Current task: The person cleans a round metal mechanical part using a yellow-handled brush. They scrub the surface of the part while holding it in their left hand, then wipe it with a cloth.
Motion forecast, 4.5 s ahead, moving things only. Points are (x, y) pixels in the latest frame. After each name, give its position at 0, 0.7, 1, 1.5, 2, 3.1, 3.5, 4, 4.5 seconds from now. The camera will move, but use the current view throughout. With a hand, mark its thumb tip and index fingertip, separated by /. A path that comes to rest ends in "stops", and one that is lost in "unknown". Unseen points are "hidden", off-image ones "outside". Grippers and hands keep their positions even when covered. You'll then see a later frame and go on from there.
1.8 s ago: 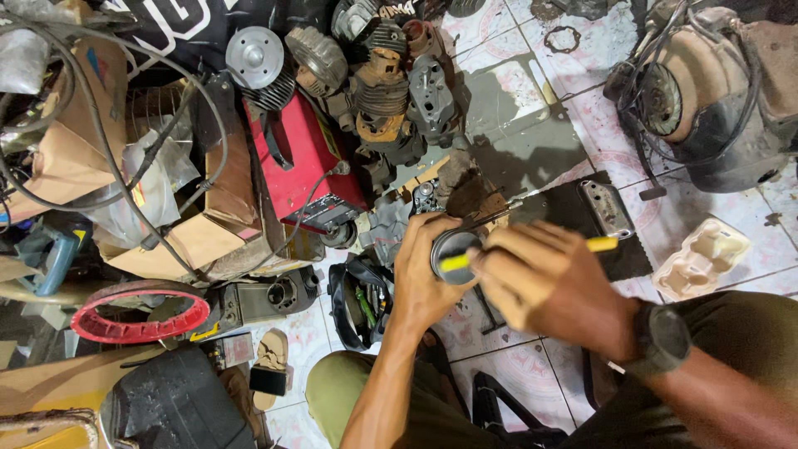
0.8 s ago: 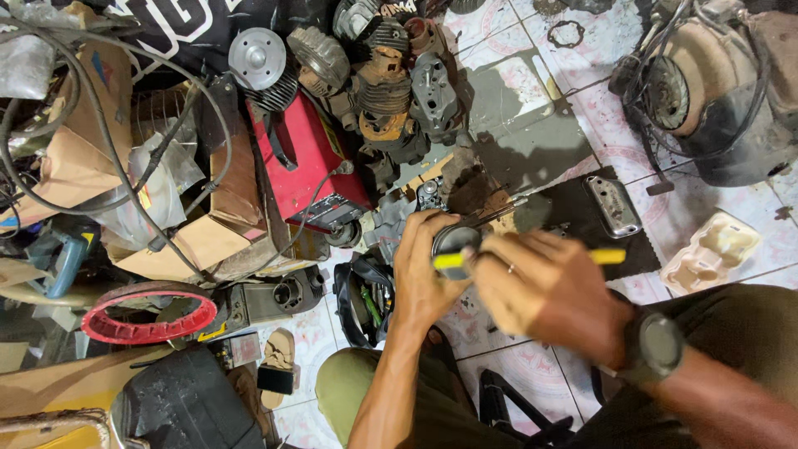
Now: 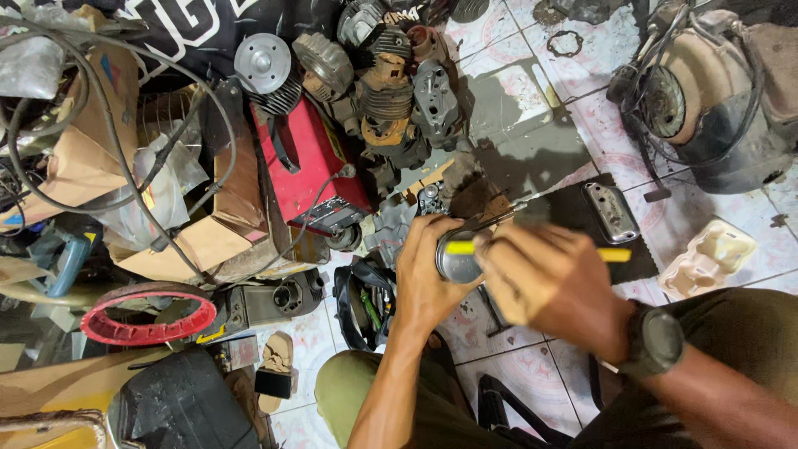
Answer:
yellow-handled brush: (464, 248) (459, 261) (460, 259) (474, 235) (453, 272) (463, 255) (473, 241) (455, 272) (473, 239)
right hand: (481, 250)/(487, 256) (479, 261)/(490, 273) (478, 260)/(490, 274) (494, 240)/(502, 249) (479, 272)/(477, 274) (482, 254)/(503, 274) (491, 244)/(501, 256) (479, 272)/(481, 276) (492, 245)/(499, 252)

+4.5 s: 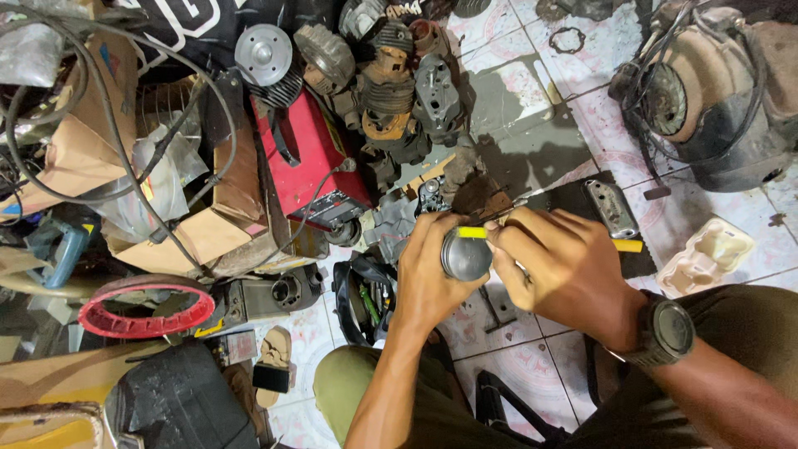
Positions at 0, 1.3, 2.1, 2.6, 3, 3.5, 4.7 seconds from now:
yellow-handled brush: (474, 232) (474, 232) (456, 268) (475, 234) (463, 256) (473, 234) (475, 235)
right hand: (494, 238)/(500, 245) (497, 244)/(511, 260) (481, 270)/(493, 286) (495, 245)/(506, 261) (483, 262)/(501, 279) (493, 244)/(510, 261) (501, 244)/(510, 262)

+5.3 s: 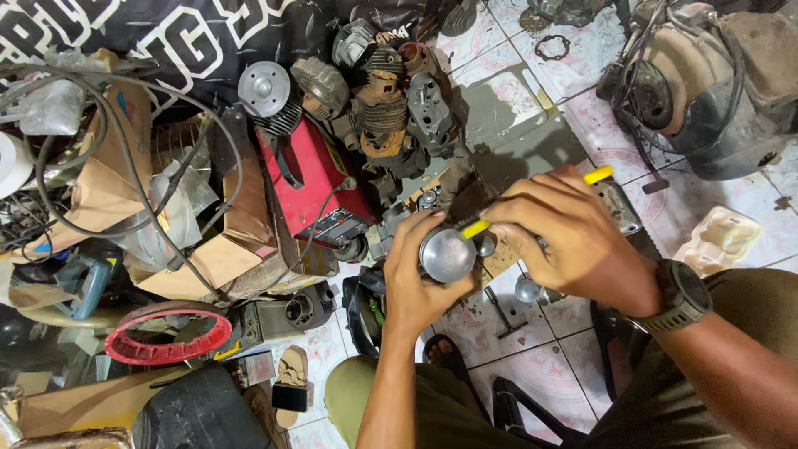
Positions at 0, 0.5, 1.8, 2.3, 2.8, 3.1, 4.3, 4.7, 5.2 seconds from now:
round metal piston: (446, 254) (454, 260) (456, 260) (454, 261) (455, 261) (457, 260) (431, 257) stops
yellow-handled brush: (475, 228) (469, 234) (448, 270) (450, 267) (458, 242) (459, 237) (461, 270) (462, 248) (453, 272)
left hand: (468, 266)/(444, 217) (476, 259)/(446, 226) (473, 258)/(453, 231) (472, 252)/(452, 231) (473, 262)/(448, 228) (479, 265)/(447, 227) (473, 264)/(432, 226) stops
right hand: (497, 225)/(489, 222) (486, 238)/(489, 236) (481, 258)/(468, 259) (480, 255)/(477, 262) (499, 246)/(486, 242) (502, 240)/(491, 243) (475, 264)/(500, 268) (482, 242)/(498, 254) (471, 265)/(484, 271)

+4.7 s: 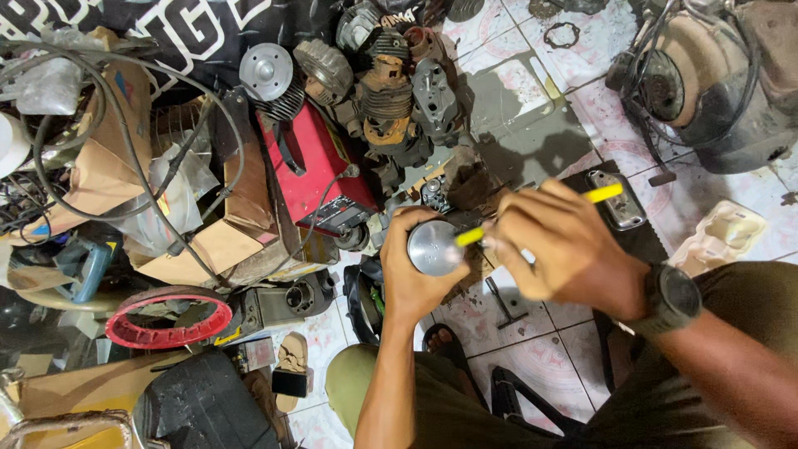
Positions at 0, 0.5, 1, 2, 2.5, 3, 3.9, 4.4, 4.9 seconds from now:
round metal piston: (435, 248) (433, 245) (432, 245) (439, 242) (445, 242) (452, 244) (450, 247) (452, 250) (456, 251)
yellow-handled brush: (470, 237) (460, 261) (459, 259) (472, 246) (460, 266) (466, 256) (467, 261) (469, 259) (473, 245)
left hand: (470, 252)/(436, 217) (475, 249)/(433, 216) (474, 250)/(429, 215) (464, 258)/(441, 204) (480, 254)/(444, 207) (486, 262)/(452, 212) (475, 263)/(451, 216) (478, 265)/(455, 218) (480, 267)/(459, 221)
right hand: (491, 231)/(507, 243) (479, 255)/(492, 261) (475, 255)/(492, 262) (518, 224)/(502, 238) (505, 250)/(492, 262) (501, 241)/(497, 256) (491, 255)/(498, 261) (486, 252)/(504, 263) (496, 237)/(503, 246)

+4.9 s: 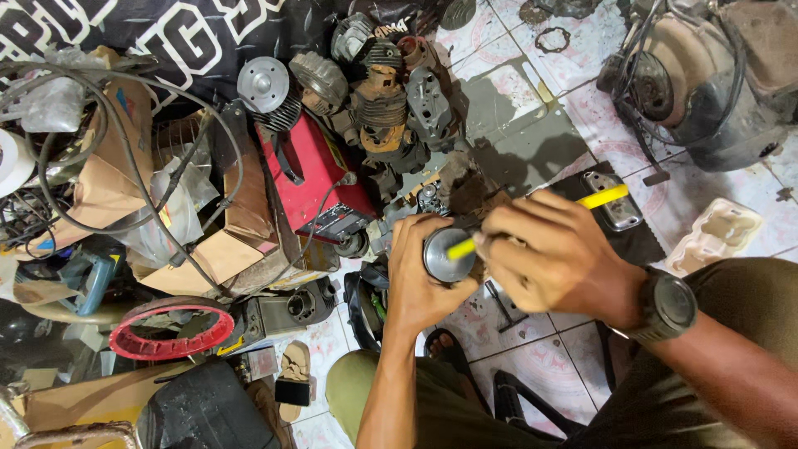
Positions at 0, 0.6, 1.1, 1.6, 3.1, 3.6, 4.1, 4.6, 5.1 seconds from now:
round metal piston: (449, 254) (447, 255) (453, 255) (425, 238) (441, 247) (418, 244) (444, 248) (428, 244) (451, 250)
yellow-handled brush: (463, 248) (461, 272) (459, 238) (449, 256) (445, 257) (444, 261) (446, 255) stops
left hand: (472, 270)/(451, 225) (476, 267)/(450, 224) (479, 261)/(451, 220) (450, 244)/(412, 205) (462, 251)/(432, 216) (437, 249)/(405, 212) (457, 252)/(435, 219) (446, 251)/(414, 208) (463, 258)/(440, 219)
right hand: (484, 240)/(492, 249) (477, 264)/(491, 268) (482, 242)/(496, 255) (475, 259)/(486, 282) (466, 265)/(481, 285) (466, 269)/(478, 288) (467, 262)/(481, 282) (471, 258)/(481, 282) (469, 255)/(485, 277)

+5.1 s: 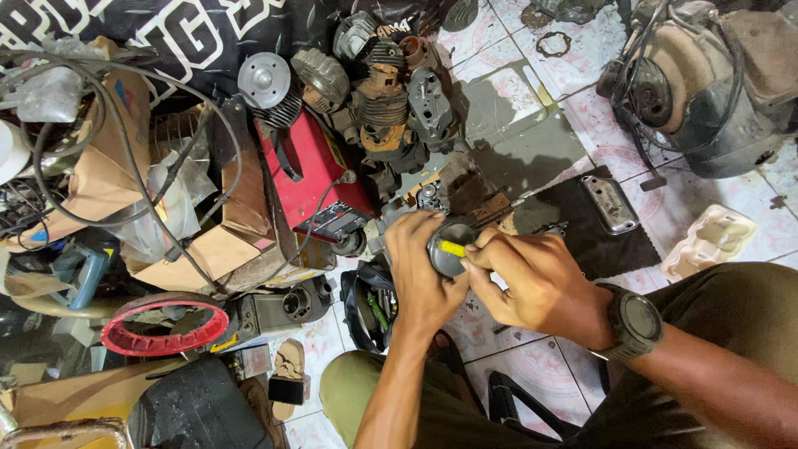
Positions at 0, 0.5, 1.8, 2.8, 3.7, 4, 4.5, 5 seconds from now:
round metal piston: (453, 248) (430, 241) (444, 246) (446, 249) (445, 250) (436, 248) (437, 247) (430, 247)
left hand: (465, 256)/(443, 216) (446, 254)/(418, 207) (465, 258)/(437, 218) (465, 255)/(437, 217) (465, 256)/(439, 219) (454, 254)/(430, 215) (453, 256)/(429, 215) (454, 257)/(423, 211)

